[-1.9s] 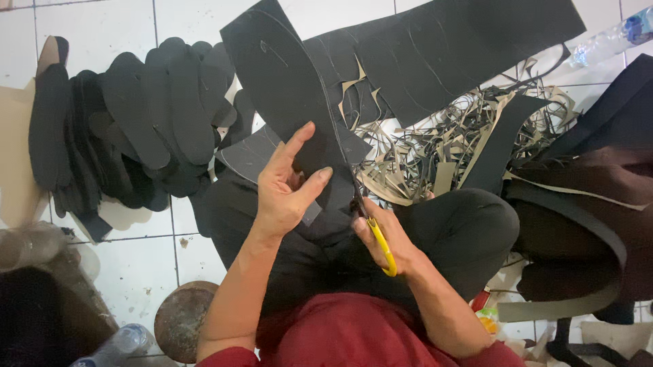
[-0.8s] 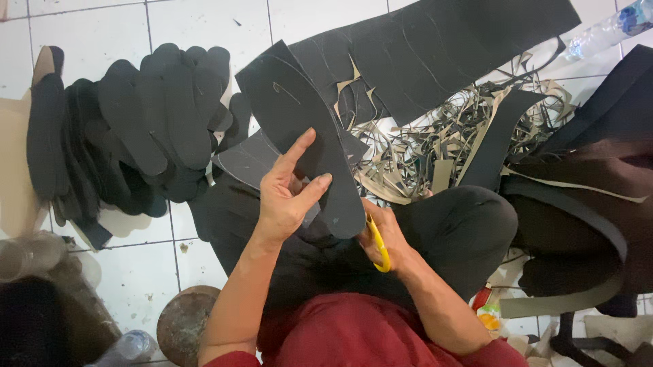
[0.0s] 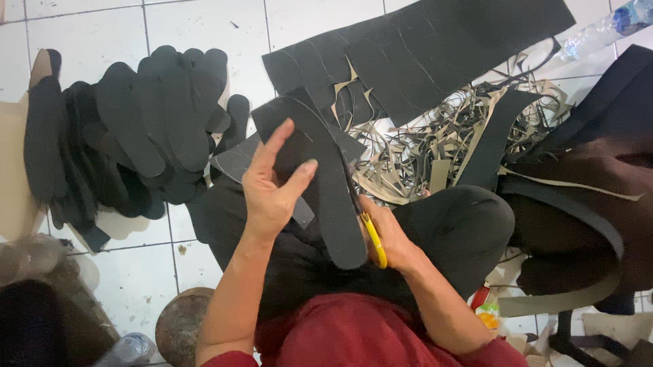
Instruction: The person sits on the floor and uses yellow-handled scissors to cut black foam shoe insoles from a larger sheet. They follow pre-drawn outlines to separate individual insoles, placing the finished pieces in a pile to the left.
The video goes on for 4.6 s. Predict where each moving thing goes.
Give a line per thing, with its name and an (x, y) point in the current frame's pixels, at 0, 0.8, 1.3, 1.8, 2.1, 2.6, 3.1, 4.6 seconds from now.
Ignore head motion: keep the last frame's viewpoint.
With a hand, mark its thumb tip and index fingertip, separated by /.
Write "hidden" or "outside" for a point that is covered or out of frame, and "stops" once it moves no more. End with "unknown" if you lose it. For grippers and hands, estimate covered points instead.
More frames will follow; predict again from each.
yellow-handled scissors: (363, 214) (372, 209) (371, 210) (368, 204) (371, 207) (374, 203) (382, 209) (368, 204)
black foam insole: (318, 176) (332, 192) (320, 200) (326, 210) (317, 214) (314, 224) (299, 228) (269, 131)
left hand: (314, 166)/(288, 123) (327, 180)/(307, 136) (319, 186)/(302, 140) (329, 189)/(316, 147) (320, 193)/(312, 152) (328, 202)/(329, 162) (315, 209)/(323, 170) (339, 159)/(320, 131)
right hand: (354, 226)/(355, 221) (360, 202)/(346, 200) (363, 212)/(368, 219) (353, 209)/(355, 201) (360, 208)/(363, 210) (362, 208)/(362, 203) (370, 212)/(376, 216) (341, 206)/(330, 191)

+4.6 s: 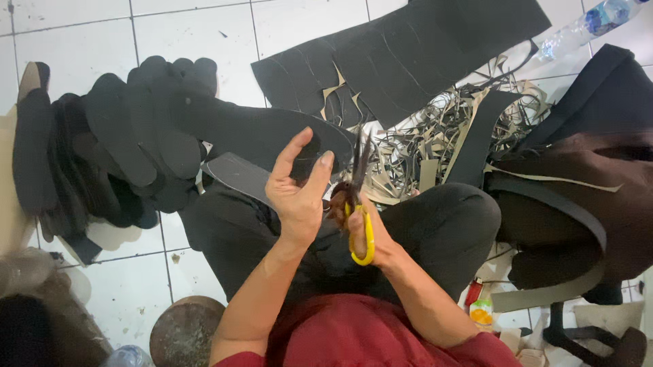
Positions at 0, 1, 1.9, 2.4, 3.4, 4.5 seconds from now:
yellow-handled scissors: (356, 202) (362, 207) (363, 210) (367, 206) (367, 192) (350, 187)
black foam insole: (257, 135) (247, 135) (242, 115) (254, 113) (260, 111) (186, 129)
left hand: (327, 159)/(307, 133) (326, 171)/(306, 146) (307, 166)/(278, 132) (318, 174)/(295, 137) (294, 177)/(284, 158) (241, 195)/(218, 172)
right hand: (330, 205)/(320, 191) (353, 208)/(346, 210) (354, 215)/(357, 217) (358, 207)/(358, 210) (358, 193)/(361, 207) (331, 196)/(341, 201)

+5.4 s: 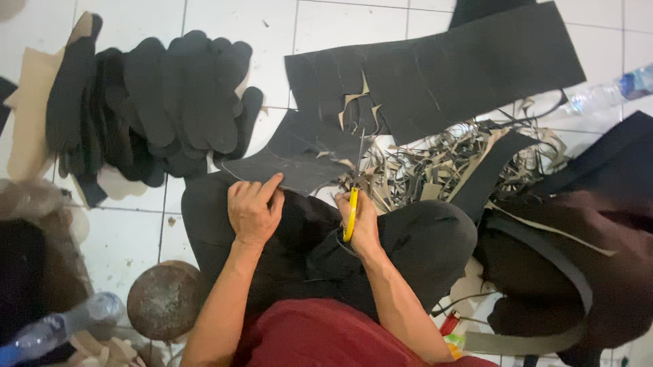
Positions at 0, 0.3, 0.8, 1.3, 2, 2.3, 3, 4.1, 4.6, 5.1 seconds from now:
yellow-handled scissors: (355, 189) (363, 184) (358, 183) (362, 189) (354, 238) (344, 245) (339, 240) (351, 236) stops
small black foam sheet with traced outlines: (298, 155) (307, 149) (296, 141) (297, 135) (304, 61) (316, 55) (290, 47) (313, 74) (328, 95) (321, 98)
left hand: (277, 189)/(282, 178) (283, 183)/(287, 170) (288, 181)/(288, 159) (290, 172)/(287, 147) (293, 120)/(281, 74) (305, 137)/(292, 73) (298, 133)/(280, 69) (305, 154)/(292, 88) (315, 171)/(308, 108) (304, 155)/(309, 119)
right hand: (337, 197)/(340, 200) (349, 188)/(349, 199) (344, 186)/(349, 197) (348, 191)/(355, 202) (343, 244)/(336, 244) (337, 259)/(325, 247) (330, 253)/(315, 225) (341, 238)/(346, 244) (337, 233)/(339, 227) (341, 231)/(347, 243)

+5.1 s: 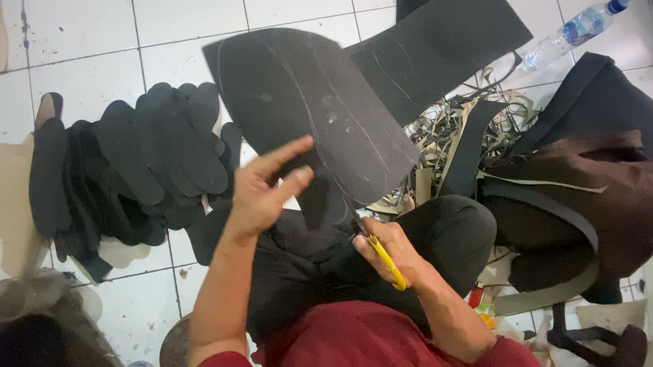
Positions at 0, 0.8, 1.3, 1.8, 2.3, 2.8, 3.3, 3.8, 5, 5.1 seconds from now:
yellow-handled scissors: (367, 234) (377, 238) (376, 242) (375, 248) (390, 261) (392, 266) (402, 272) (381, 238) (361, 230) (359, 230)
small black foam sheet with traced outlines: (314, 120) (348, 128) (363, 137) (338, 163) (354, 128) (339, 130) (324, 129) (343, 128) (329, 148) (336, 157)
black foam insole: hidden (303, 163) (310, 179) (306, 196) (319, 199) (320, 198) (325, 209) (328, 221) (320, 250) (318, 251)
left hand: (308, 176)/(304, 141) (320, 184)/(305, 129) (301, 169)/(272, 117) (280, 162)/(287, 129) (290, 159)/(302, 107) (291, 162)/(301, 108) (293, 170)/(303, 119) (297, 183)/(306, 129) (316, 211)/(314, 121) (315, 210)/(314, 122)
right hand: (357, 237)/(366, 246) (355, 245)/(361, 252) (363, 247)/(373, 251) (363, 258)/(368, 257) (369, 262)/(356, 246) (368, 263)/(359, 249) (371, 265)/(373, 247) (367, 253)/(377, 246) (351, 241)/(349, 231) (347, 233)/(348, 231)

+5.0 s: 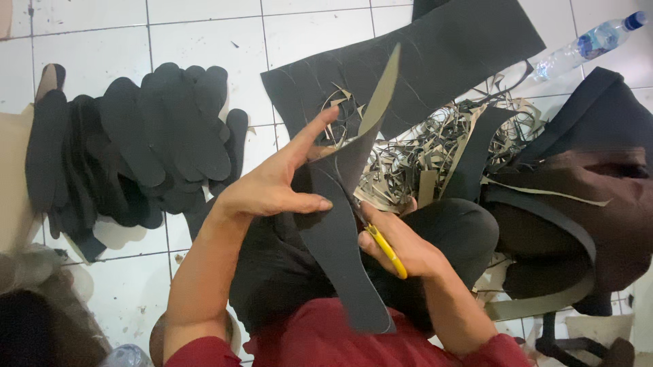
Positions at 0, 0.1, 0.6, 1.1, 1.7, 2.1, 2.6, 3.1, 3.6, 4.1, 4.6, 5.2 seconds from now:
yellow-handled scissors: (369, 226) (367, 226) (322, 235) (362, 215) (365, 223) (366, 224) (370, 214) (375, 218) (385, 223) (391, 198) (373, 202) (363, 214)
small black foam sheet with traced outlines: (362, 138) (366, 147) (333, 135) stops
black foam insole: (333, 243) (330, 244) (300, 246) (315, 213) (329, 216) (323, 218) (323, 225) (312, 230) (294, 232) (334, 207) (298, 158) (287, 148)
left hand: (331, 203)/(335, 111) (329, 202)/(335, 112) (286, 208)/(272, 148) (311, 191)/(294, 154) (326, 199)/(314, 160) (320, 198)/(311, 163) (330, 205)/(329, 169) (321, 210)/(324, 174) (308, 211)/(320, 177) (329, 206)/(343, 189) (336, 184)/(328, 158) (344, 180)/(326, 154)
right hand: (360, 237)/(357, 226) (355, 229)/(356, 226) (306, 245)/(311, 241) (353, 216)/(343, 229) (355, 221)/(343, 215) (357, 223)/(358, 231) (363, 220)/(352, 205) (366, 217)/(364, 223) (375, 225)/(380, 231) (371, 204)/(372, 198) (356, 203)/(349, 211) (351, 219)/(334, 206)

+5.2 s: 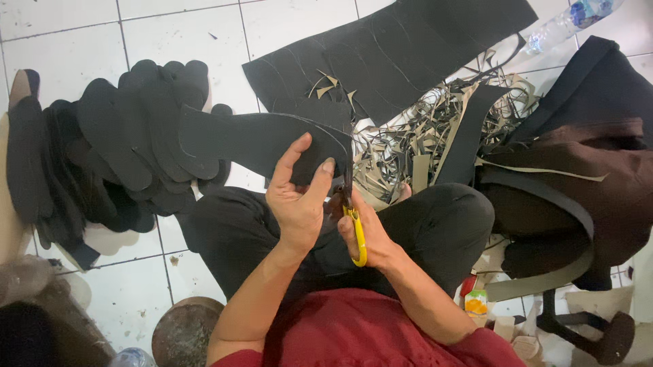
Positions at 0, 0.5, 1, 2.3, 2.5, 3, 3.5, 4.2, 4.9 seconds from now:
yellow-handled scissors: (350, 207) (359, 212) (364, 216) (363, 215) (357, 218) (362, 210) (358, 215) (363, 215) (370, 219)
black foam insole: (267, 143) (263, 138) (249, 125) (267, 123) (260, 117) (284, 126) (285, 138) (304, 163) (324, 180)
left hand: (330, 172)/(309, 146) (325, 171)/(301, 140) (314, 176)/(291, 136) (305, 180)/(289, 139) (292, 166)/(263, 121) (314, 179)/(291, 131) (295, 166)/(276, 119) (298, 165)/(282, 123) (316, 177)/(301, 133)
right hand: (337, 213)/(321, 200) (351, 210)/(339, 213) (354, 217)/(355, 221) (355, 216)/(360, 222) (347, 223)/(352, 226) (354, 214)/(355, 216) (349, 221)/(353, 221) (351, 214)/(352, 221) (341, 210)/(338, 211)

